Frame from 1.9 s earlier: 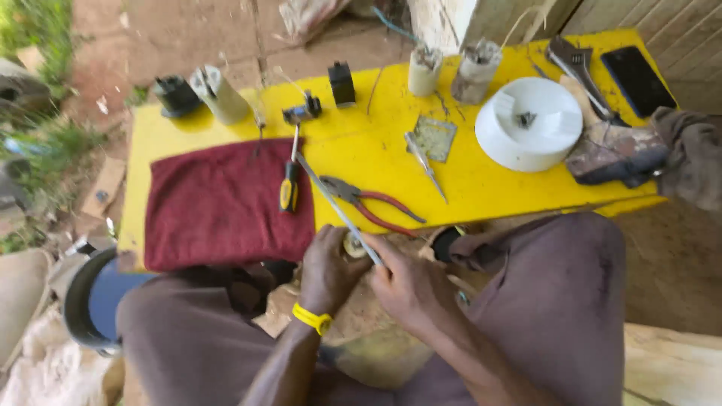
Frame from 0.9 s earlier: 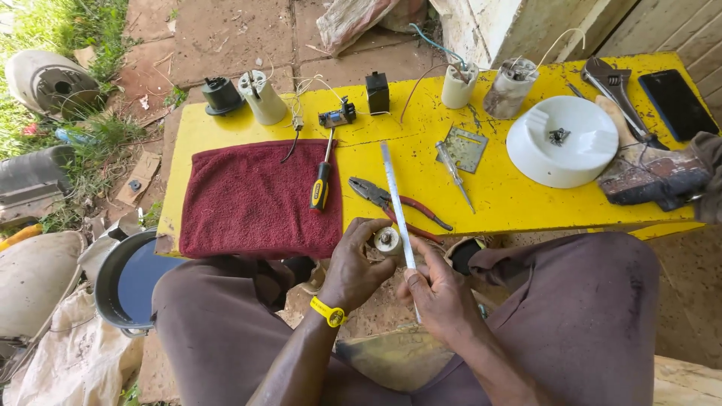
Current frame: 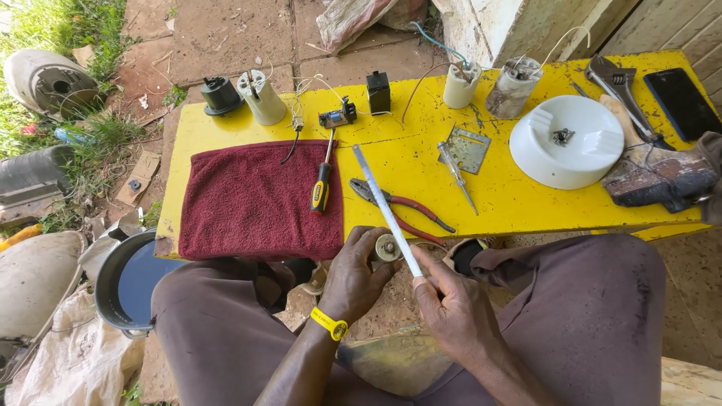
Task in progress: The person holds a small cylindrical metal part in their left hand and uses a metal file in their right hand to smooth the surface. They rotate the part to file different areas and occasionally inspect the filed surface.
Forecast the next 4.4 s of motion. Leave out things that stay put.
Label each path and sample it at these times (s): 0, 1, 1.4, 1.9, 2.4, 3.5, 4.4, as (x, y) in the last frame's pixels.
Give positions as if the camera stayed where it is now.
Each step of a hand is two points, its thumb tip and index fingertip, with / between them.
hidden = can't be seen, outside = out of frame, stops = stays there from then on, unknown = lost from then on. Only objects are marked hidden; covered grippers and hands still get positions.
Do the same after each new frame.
long thin metal file blade: (388, 214) (398, 213) (383, 227) (373, 206) (384, 219) (386, 221) (404, 200)
right hand: (421, 285)/(417, 245) (424, 286)/(421, 244) (418, 295)/(411, 258) (411, 281)/(406, 243) (415, 291)/(408, 251) (413, 295)/(409, 253) (424, 271)/(425, 230)

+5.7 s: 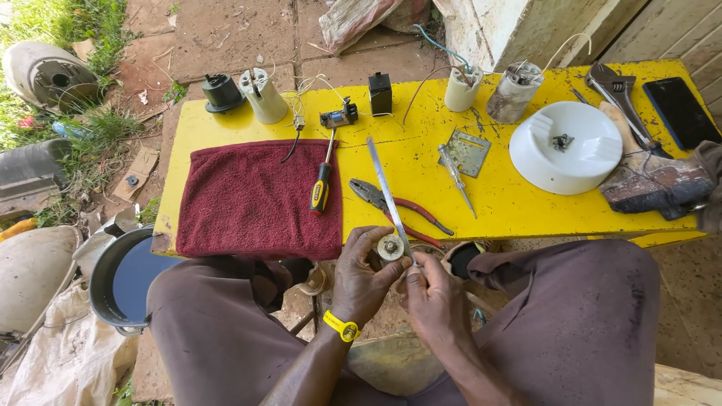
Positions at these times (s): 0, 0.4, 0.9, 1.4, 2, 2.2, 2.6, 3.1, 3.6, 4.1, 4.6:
long thin metal file blade: (390, 204) (394, 219) (391, 225) (396, 222) (387, 217) (427, 229) (403, 233) (398, 241) (396, 243) (396, 225) (392, 221)
right hand: (415, 275)/(411, 254) (421, 287)/(419, 249) (420, 297)/(417, 257) (416, 295)/(413, 257) (408, 291)/(405, 246) (444, 312)/(439, 266) (430, 307)/(425, 266) (428, 314)/(422, 273) (432, 318)/(422, 275) (419, 298)/(414, 258) (415, 293)/(411, 249)

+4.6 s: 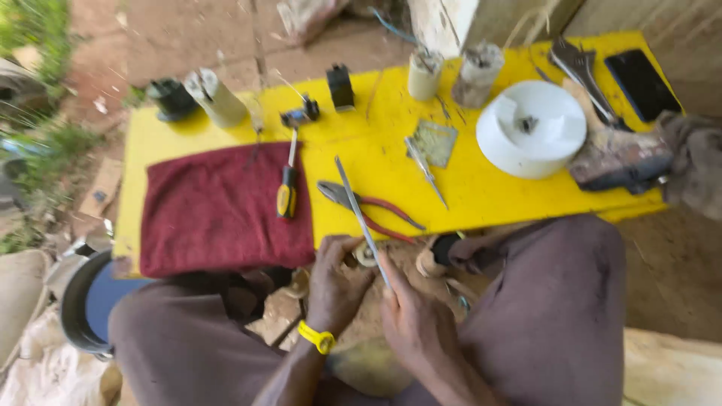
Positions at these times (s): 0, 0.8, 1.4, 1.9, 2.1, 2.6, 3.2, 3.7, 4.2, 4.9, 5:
small white cylindrical part: (365, 254) (381, 265) (342, 266) (344, 255) (346, 255) (353, 259) (356, 272) (358, 320) (353, 274) stops
long thin metal file blade: (364, 224) (405, 187) (351, 214) (352, 245) (360, 256) (371, 272) (356, 245) (328, 291) (343, 238) (333, 236) (328, 237)
left hand: (373, 268)/(361, 239) (386, 289)/(384, 247) (376, 275)/(365, 263) (370, 264)/(362, 259) (370, 264)/(362, 259) (371, 266)/(359, 262) (364, 267)/(352, 260) (362, 337)/(366, 318) (373, 274)/(363, 257) (360, 274)/(354, 255) (362, 274)/(354, 254)
right hand: (393, 295)/(386, 251) (416, 269)/(411, 257) (393, 293)/(391, 284) (387, 300)/(378, 273) (390, 302)/(379, 273) (381, 302)/(373, 266) (385, 317)/(372, 274) (403, 340)/(372, 313) (396, 320)/(375, 279) (390, 323)/(384, 289) (390, 323)/(383, 290)

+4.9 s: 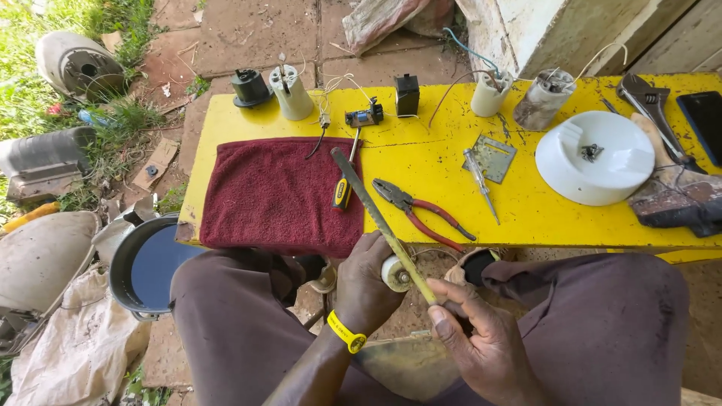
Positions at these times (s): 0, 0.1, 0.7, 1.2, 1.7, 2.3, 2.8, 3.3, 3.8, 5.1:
small white cylindrical part: (397, 274) (395, 271) (392, 271) (409, 294) (406, 293) (389, 266) (396, 273) (400, 279) (396, 286) (400, 286)
long thin metal file blade: (386, 229) (382, 229) (379, 232) (398, 229) (379, 246) (385, 234) (393, 231) (382, 227) (383, 251) (420, 226)
left hand: (406, 270)/(404, 250) (407, 270)/(404, 248) (417, 286)/(410, 266) (422, 297)/(419, 279) (422, 293)/(419, 278) (407, 268)/(397, 259) (411, 268)/(400, 258) (417, 278)/(411, 252) (417, 292)/(411, 278) (427, 287)/(430, 287)
right hand: (434, 320)/(430, 287) (434, 321)/(429, 288) (433, 318)/(423, 281) (439, 318)/(429, 277) (443, 335)/(431, 294) (436, 325)/(426, 280) (437, 326)/(430, 285) (436, 323)/(427, 280) (444, 340)/(429, 298) (460, 312)/(447, 275)

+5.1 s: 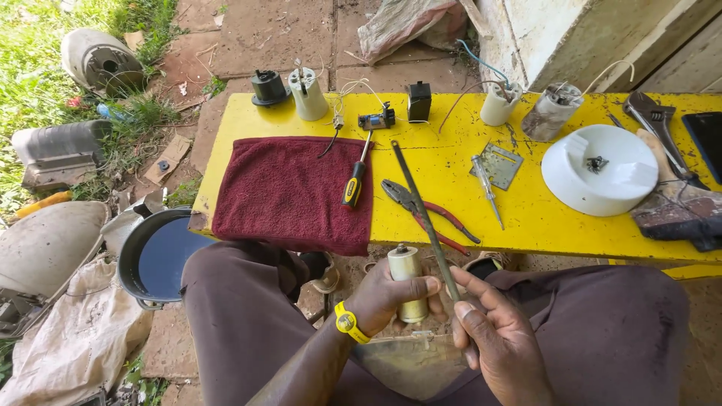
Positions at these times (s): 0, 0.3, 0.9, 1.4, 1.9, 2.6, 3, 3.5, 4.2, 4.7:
small white cylindrical part: (407, 283) (409, 287) (410, 285) (416, 280) (416, 280) (419, 279) (404, 281) (413, 277) (396, 258) (412, 271)
long thin metal file blade: (429, 227) (435, 218) (388, 259) (388, 261) (390, 258) (373, 245) (406, 238) (381, 244) (435, 254) (415, 237)
left hand: (434, 284)/(436, 286) (435, 290)/(433, 289) (432, 296)/(433, 296) (435, 307)/(429, 286) (432, 307)/(427, 291) (433, 294)/(434, 274) (426, 287)/(422, 279) (428, 297)/(431, 278) (409, 256)/(388, 246) (435, 283)/(426, 263)
right hand: (465, 311)/(453, 276) (468, 312)/(459, 284) (476, 306)/(469, 283) (474, 306)/(468, 285) (475, 305)/(469, 284) (462, 296)/(456, 276) (485, 294)/(477, 278) (466, 294)/(461, 274) (494, 296)/(485, 280) (480, 290)/(469, 274)

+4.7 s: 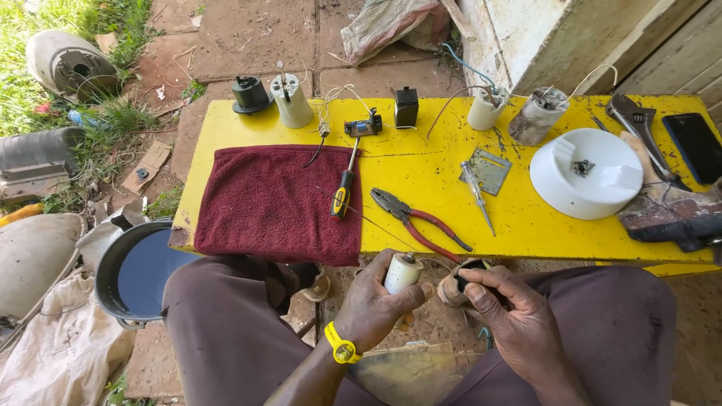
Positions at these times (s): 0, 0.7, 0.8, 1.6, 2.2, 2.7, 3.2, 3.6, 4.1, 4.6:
small white cylindrical part: (402, 277) (388, 281) (397, 285) (398, 285) (371, 245) (389, 236) (401, 239) (415, 253) (400, 255) (390, 248)
long thin metal file blade: (404, 241) (385, 268) (367, 272) (385, 253) (439, 204) (449, 179) (451, 187) (430, 183) (442, 196) (442, 196)
left hand: (425, 289)/(416, 268) (415, 309)/(411, 287) (413, 310)/(409, 291) (414, 305)/(411, 283) (399, 245)/(380, 233) (416, 233)/(402, 233) (413, 251)/(401, 216) (435, 253)/(407, 205) (409, 229)/(395, 202) (410, 216)/(384, 194)
right hand: (471, 294)/(460, 278) (475, 300)/(465, 284) (470, 304)/(462, 287) (459, 304)/(446, 295) (470, 273)/(469, 254) (481, 228)/(491, 204) (488, 256)/(494, 239) (482, 236)/(483, 220) (536, 226)/(535, 212) (555, 228)/(553, 215)

